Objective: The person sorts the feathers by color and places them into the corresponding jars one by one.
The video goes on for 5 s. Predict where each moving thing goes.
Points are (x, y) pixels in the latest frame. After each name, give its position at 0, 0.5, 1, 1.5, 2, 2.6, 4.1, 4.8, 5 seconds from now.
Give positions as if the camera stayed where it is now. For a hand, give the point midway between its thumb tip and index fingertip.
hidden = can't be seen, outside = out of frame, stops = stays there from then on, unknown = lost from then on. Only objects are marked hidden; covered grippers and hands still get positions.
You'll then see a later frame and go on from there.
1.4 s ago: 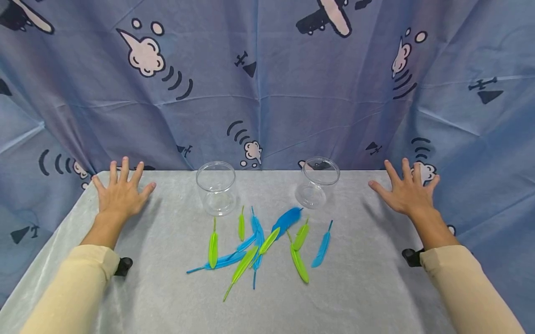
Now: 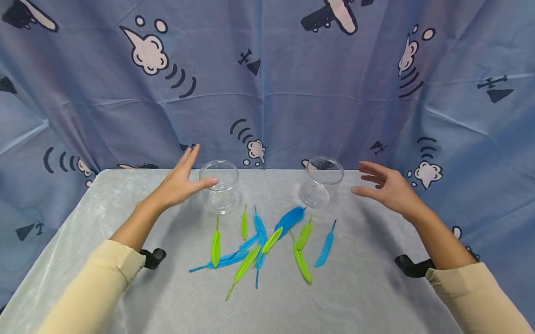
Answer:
short green feather: (304, 236) (304, 236) (304, 236) (304, 236) (304, 236) (305, 235) (303, 221) (285, 183) (279, 179)
left hand: (216, 161) (229, 168) (228, 171) (226, 172) (230, 176) stops
right hand: (364, 175) (347, 193) (333, 207) (326, 211) (321, 214) (319, 216) (324, 212) (314, 179) (309, 174)

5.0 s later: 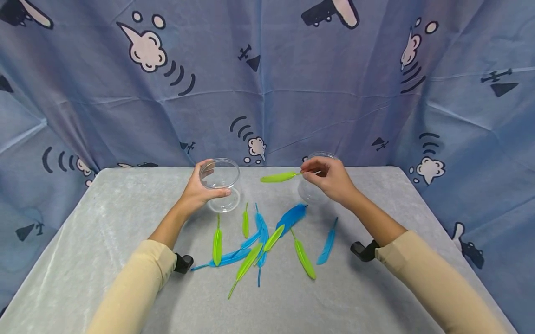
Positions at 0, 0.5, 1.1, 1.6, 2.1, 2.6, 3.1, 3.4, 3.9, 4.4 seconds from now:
short green feather: (280, 177) (267, 169) (246, 165) (231, 169) (221, 179) (218, 197) stops
right hand: (310, 172) (298, 162) (277, 157) (259, 159) (245, 167) (243, 171) (272, 190) (291, 205) (300, 223) (298, 227)

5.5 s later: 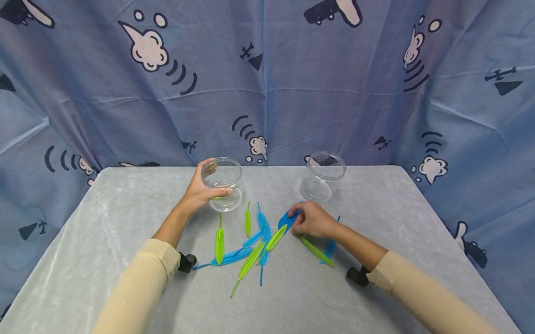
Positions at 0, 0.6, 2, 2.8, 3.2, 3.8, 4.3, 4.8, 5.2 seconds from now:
long green feather: (316, 251) (309, 253) (265, 184) (242, 160) (231, 170) (219, 176) (219, 192) hidden hidden
right hand: (299, 225) (296, 223) (280, 153) (266, 133) (253, 145) (242, 164) (245, 168) (272, 187) (287, 210)

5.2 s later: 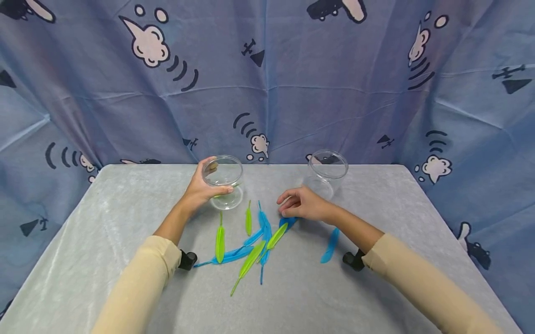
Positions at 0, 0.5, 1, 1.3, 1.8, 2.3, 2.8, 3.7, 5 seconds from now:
slim green feather: (277, 237) (277, 237) (278, 238) (278, 237) (277, 239) (278, 237) (279, 220) (274, 172) (237, 161)
right hand: (289, 208) (293, 222) (292, 227) (292, 226) (293, 226) (294, 220) (297, 199) (294, 155) (257, 144)

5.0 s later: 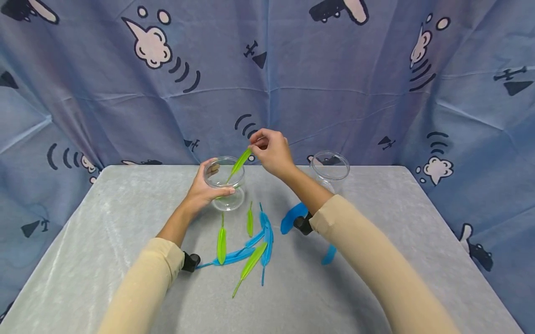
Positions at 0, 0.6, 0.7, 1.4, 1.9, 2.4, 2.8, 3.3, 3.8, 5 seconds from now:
slim green feather: (241, 162) (224, 185) (224, 185) hidden hidden hidden hidden hidden hidden hidden
long-quilled green feather: (252, 263) (252, 263) (252, 263) (252, 263) (252, 263) (252, 263) (253, 262) (253, 262) (255, 254) (249, 197)
right hand: (259, 146) (249, 163) (250, 164) (261, 203) (274, 232) (272, 239) (272, 243) (272, 242) (274, 233) (271, 176)

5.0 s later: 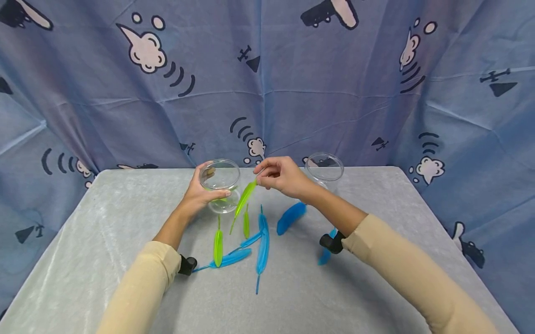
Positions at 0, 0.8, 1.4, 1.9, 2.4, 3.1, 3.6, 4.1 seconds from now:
long-quilled green feather: (244, 199) (235, 155) (234, 164) (228, 175) (224, 185) (231, 183) stops
right hand: (265, 177) (261, 138) (258, 148) (247, 161) (237, 172) (256, 174) (258, 191) (253, 207)

